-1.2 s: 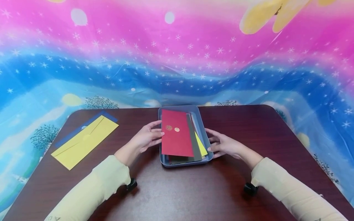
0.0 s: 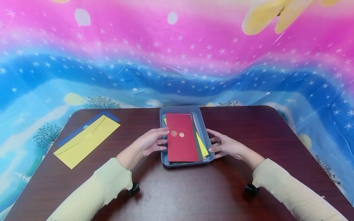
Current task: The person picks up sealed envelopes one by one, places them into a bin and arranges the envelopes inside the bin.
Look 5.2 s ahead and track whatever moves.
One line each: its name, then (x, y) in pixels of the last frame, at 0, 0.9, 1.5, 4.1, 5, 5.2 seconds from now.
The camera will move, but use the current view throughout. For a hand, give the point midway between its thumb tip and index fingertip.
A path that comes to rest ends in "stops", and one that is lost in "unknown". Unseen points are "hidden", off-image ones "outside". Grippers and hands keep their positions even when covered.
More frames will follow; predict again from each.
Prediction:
pale yellow envelope: (87, 141) (87, 141) (87, 141) hidden (99, 135) (104, 131)
left hand: (171, 131) (163, 115) (129, 109) unknown

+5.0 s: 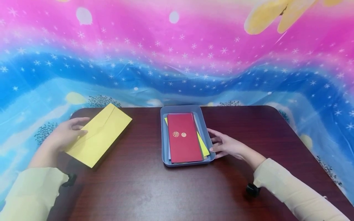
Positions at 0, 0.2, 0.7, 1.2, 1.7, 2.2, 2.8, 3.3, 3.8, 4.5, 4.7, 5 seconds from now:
pale yellow envelope: (100, 134) (105, 130) (125, 130) (143, 127) (164, 128) (175, 128) (181, 133) (183, 136) stops
left hand: (89, 125) (96, 124) (116, 123) (133, 124) (153, 127) (164, 128) (170, 128) (173, 130) (170, 128) (152, 110) (137, 104) (119, 104)

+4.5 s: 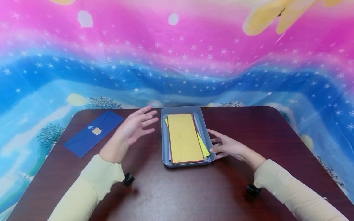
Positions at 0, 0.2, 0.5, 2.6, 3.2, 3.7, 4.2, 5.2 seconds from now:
dark blue envelope with gold patch: (94, 133) (94, 133) (94, 133) (96, 136) (98, 135) (100, 135) (113, 129) (152, 124)
left hand: (152, 111) (138, 105) (119, 105) (85, 139) unknown

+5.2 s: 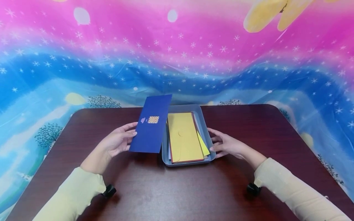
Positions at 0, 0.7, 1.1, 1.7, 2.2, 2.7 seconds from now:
dark blue envelope with gold patch: (151, 123) (173, 130) (179, 134) (183, 139) stops
left hand: (140, 128) (160, 135) (166, 137) (169, 138) (180, 145) (184, 164)

